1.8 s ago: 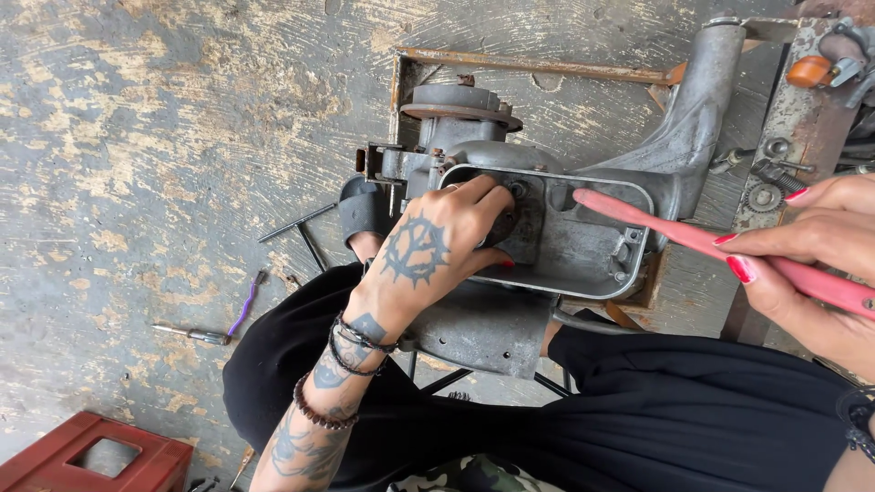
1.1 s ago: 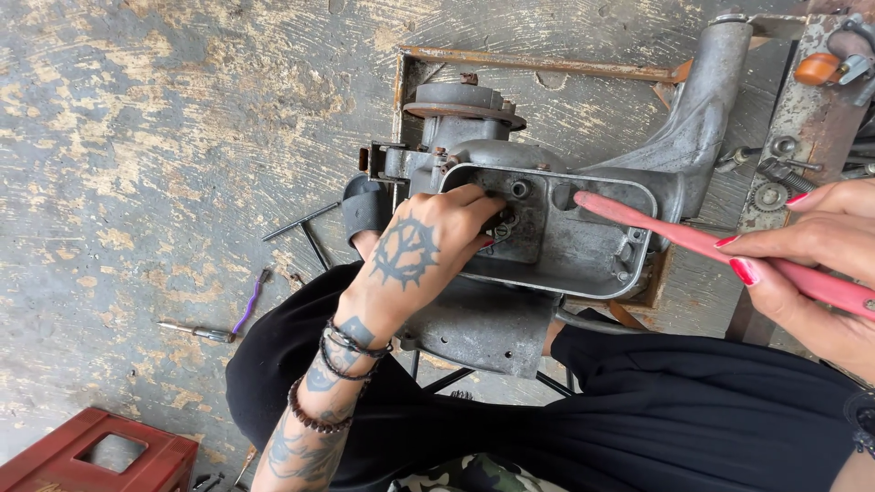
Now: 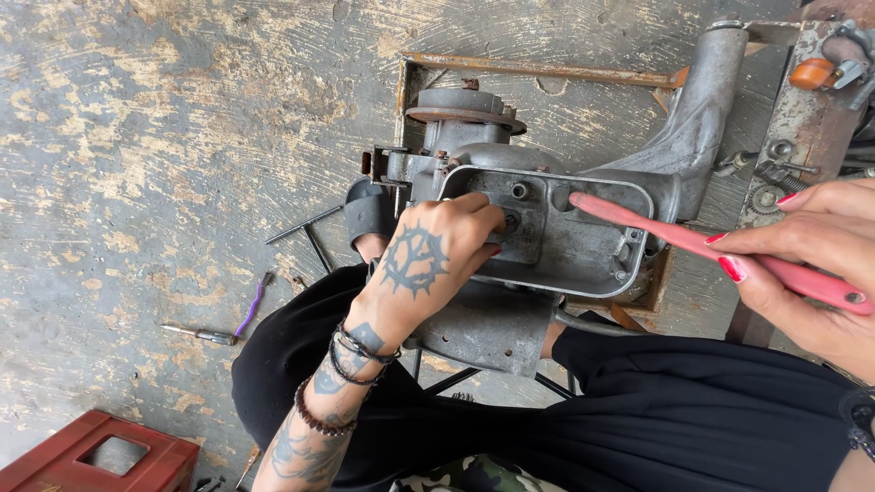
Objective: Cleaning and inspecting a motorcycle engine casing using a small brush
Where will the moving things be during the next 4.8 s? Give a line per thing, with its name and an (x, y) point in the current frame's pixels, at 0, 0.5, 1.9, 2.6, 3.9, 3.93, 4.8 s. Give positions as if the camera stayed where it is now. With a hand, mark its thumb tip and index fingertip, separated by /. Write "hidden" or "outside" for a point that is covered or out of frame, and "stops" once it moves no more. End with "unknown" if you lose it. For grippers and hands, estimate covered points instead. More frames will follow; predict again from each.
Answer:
pink toothbrush: (712, 247) (709, 248) (614, 229) (656, 230) (662, 338) (660, 349) (585, 357)
left hand: (495, 248)/(488, 235) (484, 215)/(497, 209) (450, 186)/(434, 181) (456, 202)/(434, 186) (450, 219)/(455, 179) (445, 220)/(450, 182) (389, 316)/(383, 248)
right hand: (732, 258)/(718, 239) (726, 277)/(724, 244) (621, 246)/(645, 242) (697, 249)/(694, 235) (696, 398)/(675, 365) (681, 406)/(664, 373) (599, 371)/(622, 391)

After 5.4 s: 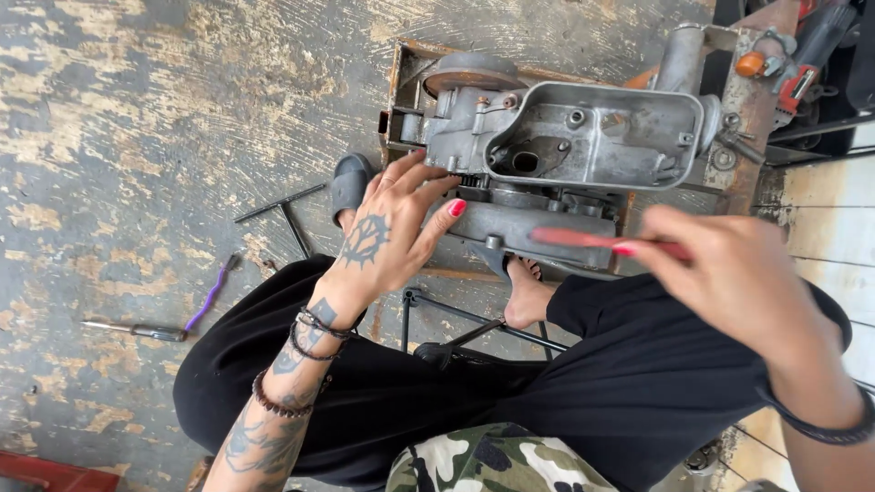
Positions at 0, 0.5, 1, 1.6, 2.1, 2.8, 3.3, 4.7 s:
pink toothbrush: (611, 243) (540, 232) (549, 233) (619, 247) (554, 223) (644, 223) (641, 218) (566, 226)
left hand: (460, 209)/(458, 183) (455, 191)/(451, 160) (461, 195)/(447, 163) (468, 187)/(449, 169) (469, 193)/(446, 177) (493, 213)/(474, 175) (525, 224)/(525, 216) (507, 274)/(485, 113)
right hand: (630, 252)/(659, 259) (551, 235)/(582, 230) (568, 244)/(586, 229) (626, 251)/(664, 259) (558, 213)/(579, 202) (675, 233)/(650, 222) (668, 224)/(642, 208) (648, 246)/(579, 218)

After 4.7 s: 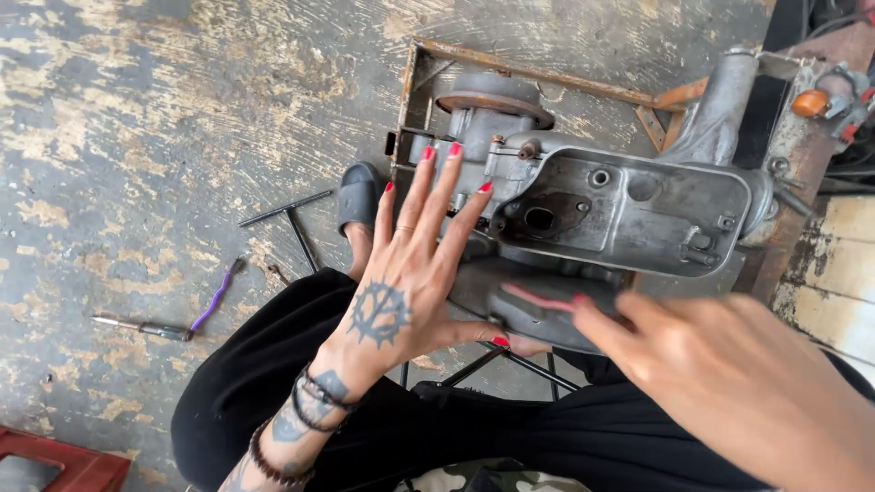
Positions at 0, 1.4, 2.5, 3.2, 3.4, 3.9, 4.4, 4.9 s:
pink toothbrush: (574, 307) (615, 361) hidden hidden hidden hidden hidden hidden
left hand: (506, 350)/(489, 188) (497, 324)/(516, 235) (431, 286)/(420, 228) (430, 323)/(441, 276) (425, 314)/(435, 267) (434, 325)/(452, 272) (429, 348)/(447, 293) (431, 348)/(441, 287)
right hand: (664, 343)/(589, 301) (626, 383)/(606, 359) (521, 353)/(527, 316) (534, 350)/(543, 304) (532, 347)/(541, 302) stops

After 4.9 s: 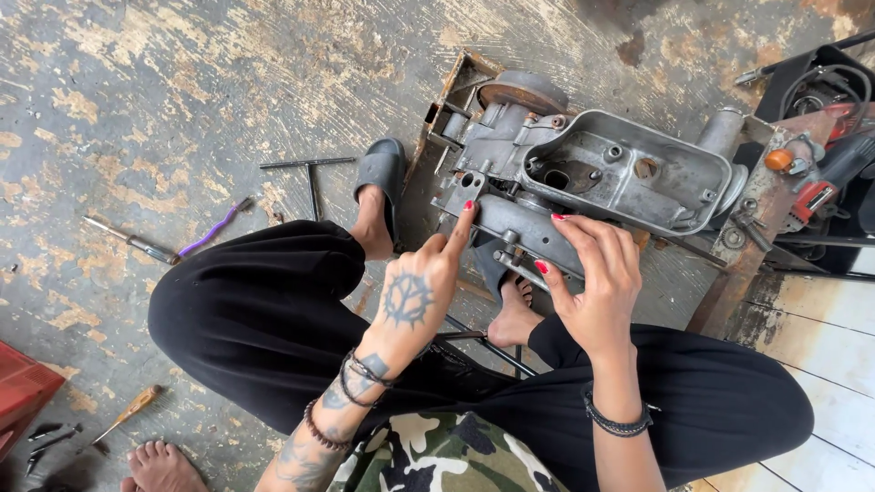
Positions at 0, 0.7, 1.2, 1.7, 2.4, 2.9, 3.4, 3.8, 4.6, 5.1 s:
pink toothbrush: hidden hidden hidden hidden hidden hidden hidden hidden (666, 195) (560, 225)
left hand: (440, 263)/(466, 204) (438, 206)/(456, 163) (424, 213)/(440, 177) (437, 204)/(460, 172) (444, 201)/(459, 164) (432, 207)/(454, 176) (453, 241)/(488, 197) (434, 137)/(425, 73) (598, 137)/(567, 56) (521, 240)/(512, 92)
right hand: (535, 257)/(554, 220) (536, 256)/(554, 219) (531, 257)/(551, 221) (532, 257)/(549, 221) (531, 258)/(550, 220) (530, 256)/(551, 220) (535, 257)/(554, 221) (548, 265)/(570, 220) (713, 222)/(692, 198) (615, 256)/(565, 225)

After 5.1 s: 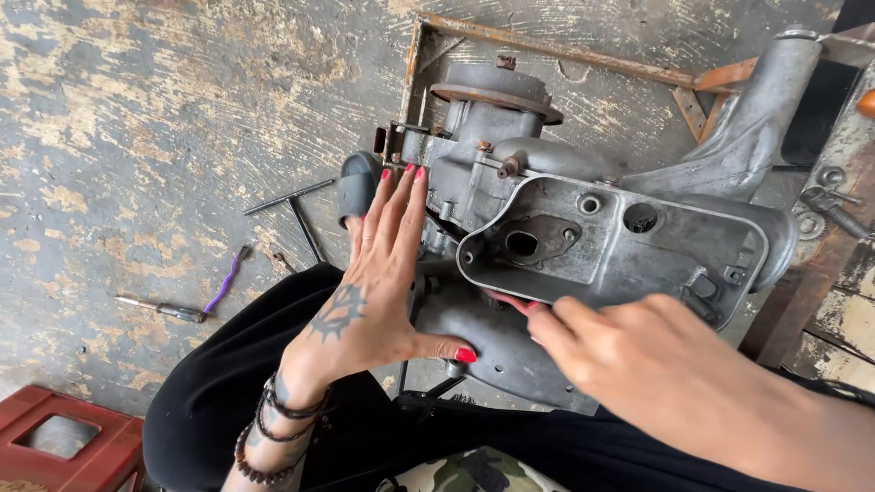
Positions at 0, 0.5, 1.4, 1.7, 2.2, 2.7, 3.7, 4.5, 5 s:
pink toothbrush: (536, 310) (558, 312) (559, 316) (667, 355) (679, 433) (651, 400) (648, 393) (591, 421) (516, 421)
left hand: (478, 361)/(423, 178) (483, 358)/(422, 194) (479, 356)/(431, 204) (479, 353)/(433, 207) (471, 354)/(435, 209) (462, 338)/(435, 205) (467, 380)/(450, 239) (475, 335)/(455, 219) (469, 326)/(461, 229)
right hand: (613, 347)/(542, 311) (656, 332)/(551, 306) (640, 346)/(578, 328) (753, 377)/(710, 377) (692, 463)/(695, 437) (667, 411)/(656, 395) (661, 404)/(650, 386) (609, 439)/(599, 422) (536, 442)/(532, 424)

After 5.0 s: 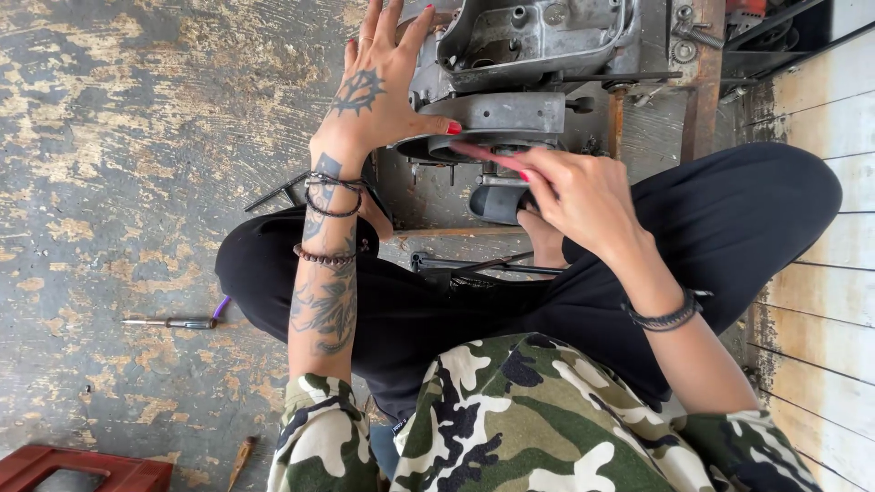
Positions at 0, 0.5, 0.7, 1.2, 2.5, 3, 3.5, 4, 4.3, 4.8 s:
pink toothbrush: (509, 163) (485, 155) (445, 160) (514, 162) (527, 177) (618, 118) (615, 127) (812, 63) (765, 99) (757, 109)
left hand: (456, 126)/(431, 8) (466, 130)/(444, 11) (458, 125)/(432, 10) (458, 125)/(436, 3) (445, 121)/(421, 6) (478, 137)/(473, 9) (481, 133)/(466, 12) (472, 125)/(432, 14) (472, 125)/(428, 13) (470, 112)/(453, 50)
right hand: (527, 169)/(521, 165) (497, 155)/(492, 152) (462, 163)/(462, 165) (531, 173)/(527, 167) (549, 188)/(548, 180) (642, 117)/(642, 119) (638, 132)/(638, 129) (839, 77)/(845, 75) (789, 111)/(789, 107) (779, 124)/(779, 115)

